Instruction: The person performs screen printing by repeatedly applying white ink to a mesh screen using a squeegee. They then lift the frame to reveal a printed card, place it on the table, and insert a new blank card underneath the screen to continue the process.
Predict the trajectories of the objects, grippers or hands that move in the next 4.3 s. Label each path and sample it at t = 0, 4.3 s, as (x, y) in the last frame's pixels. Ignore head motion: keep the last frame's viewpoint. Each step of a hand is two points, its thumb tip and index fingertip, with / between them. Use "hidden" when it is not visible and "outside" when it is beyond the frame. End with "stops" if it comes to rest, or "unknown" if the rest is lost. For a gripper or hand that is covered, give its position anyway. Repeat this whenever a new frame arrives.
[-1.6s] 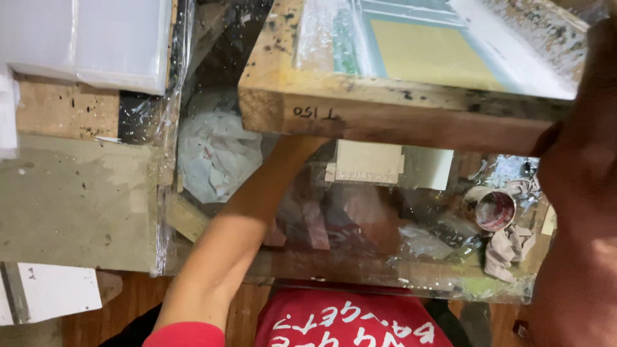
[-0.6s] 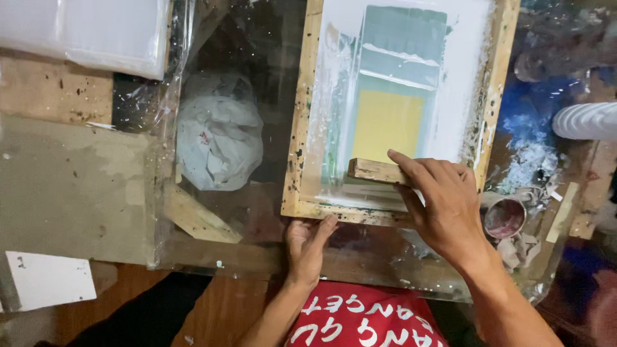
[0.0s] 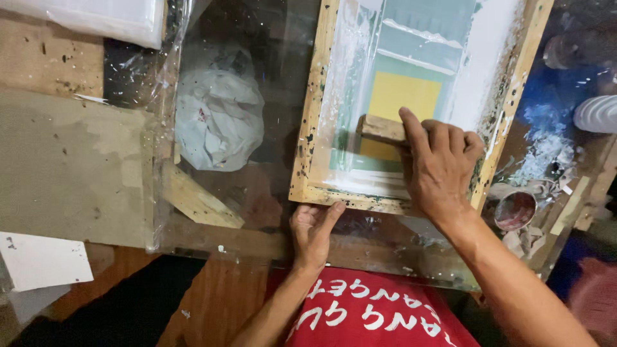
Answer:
left hand: (344, 209)/(334, 207) (307, 242)/(282, 203)

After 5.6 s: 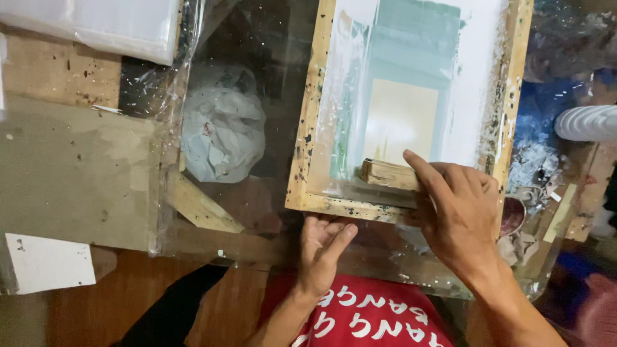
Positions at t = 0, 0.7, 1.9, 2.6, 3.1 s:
wooden screen printing frame: (410, 92) (408, 94) (403, 92) (401, 92) (396, 89)
wooden squeegee: (407, 178) (418, 39) (405, 54) (383, 127) (388, 147)
left hand: (353, 233)/(328, 235) (352, 227)/(331, 220) (350, 223)/(342, 216) (355, 211)/(344, 207) (352, 211)/(342, 205)
right hand: (418, 191)/(408, 162) (424, 61)/(420, 23) (414, 82)/(408, 40) (391, 140)/(384, 109) (396, 166)/(389, 132)

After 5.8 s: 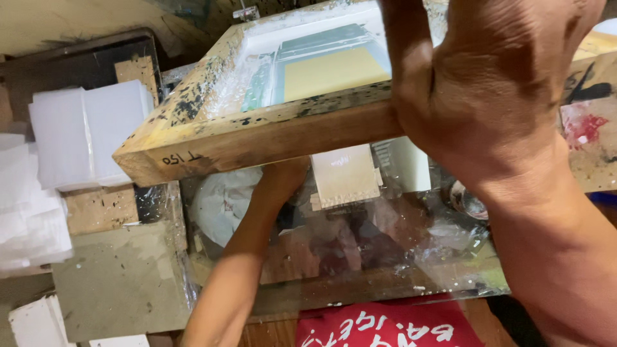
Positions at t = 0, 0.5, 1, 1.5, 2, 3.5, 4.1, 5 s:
wooden screen printing frame: hidden hidden (332, 110) (346, 133) (347, 133) (333, 131) stops
wooden squeegee: hidden hidden (423, 135) (322, 78) (291, 87) (351, 224) (309, 92) (336, 175)
clear sheet with white card print: hidden (201, 221) (104, 300) (104, 300) (104, 300) hidden hidden hidden
left hand: (306, 147)/(312, 144) (146, 245)/(141, 239) (190, 296)/(161, 291) (347, 266)/(328, 270) (343, 265)/(326, 255) (336, 261)/(322, 250) (331, 257)/(323, 247) (329, 248)/(323, 239)

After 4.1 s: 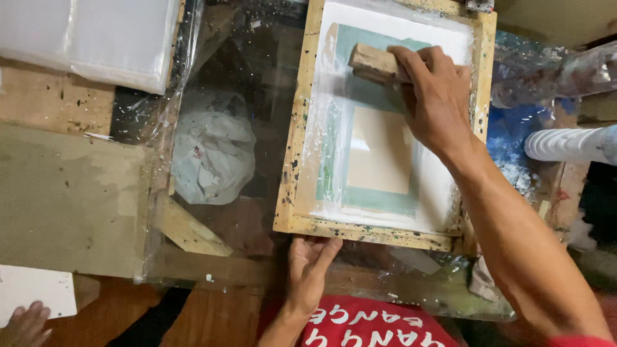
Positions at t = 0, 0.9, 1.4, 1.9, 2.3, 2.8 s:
wooden screen printing frame: (388, 116) (382, 118) (382, 122) (379, 116) (375, 118) (376, 121)
wooden squeegee: (390, 66) (370, 164) (377, 127) (359, 158) (363, 181) (372, 124)
left hand: (339, 245)/(329, 231) (331, 234)/(324, 222) (337, 234)/(327, 232) (338, 234)/(326, 232) (339, 231)/(327, 227) (335, 236)/(327, 231)
right hand: (399, 88)/(394, 57) (385, 174)/(370, 151) (386, 151)/(378, 111) (366, 170)/(360, 145) (376, 198)/(363, 167) (386, 142)/(373, 111)

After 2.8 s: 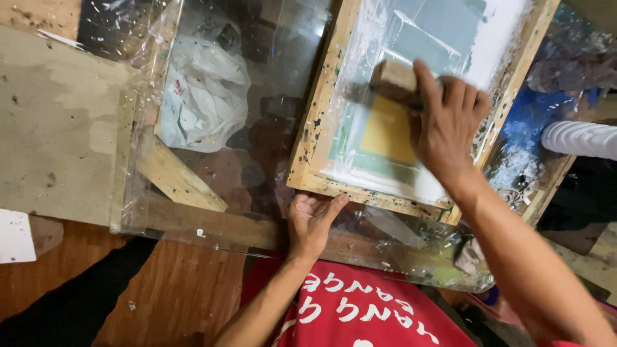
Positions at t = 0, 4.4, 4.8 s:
clear blank sheet: hidden (407, 144) (417, 154)
left hand: (347, 204)/(336, 197) (391, 105)/(382, 86) (397, 124)/(391, 115)

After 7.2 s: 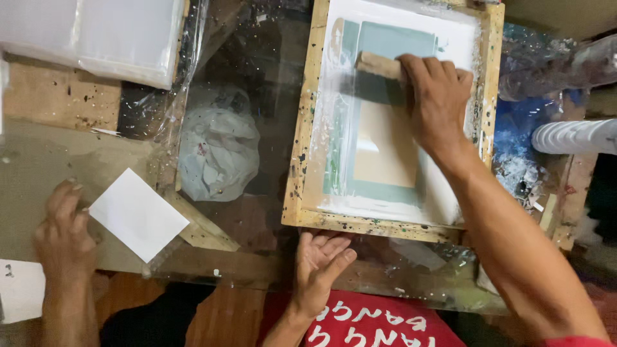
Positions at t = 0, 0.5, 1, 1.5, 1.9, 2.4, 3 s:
wooden screen printing frame: (393, 111) (387, 110) (388, 109) (386, 110) (382, 108) stops
wooden squeegee: (395, 69) (373, 177) (373, 170) (384, 83) (372, 168) (367, 136) (372, 152)
left hand: (350, 258)/(324, 249) (338, 233)/(322, 233) (341, 231)/(331, 224) (346, 233)/(334, 227) (345, 229)/(332, 223) stops
right hand: (410, 83)/(402, 70) (391, 192)/(378, 162) (388, 187)/(376, 160) (398, 112)/(390, 68) (387, 187)/(374, 154) (380, 149)/(375, 124) (386, 170)/(379, 142)

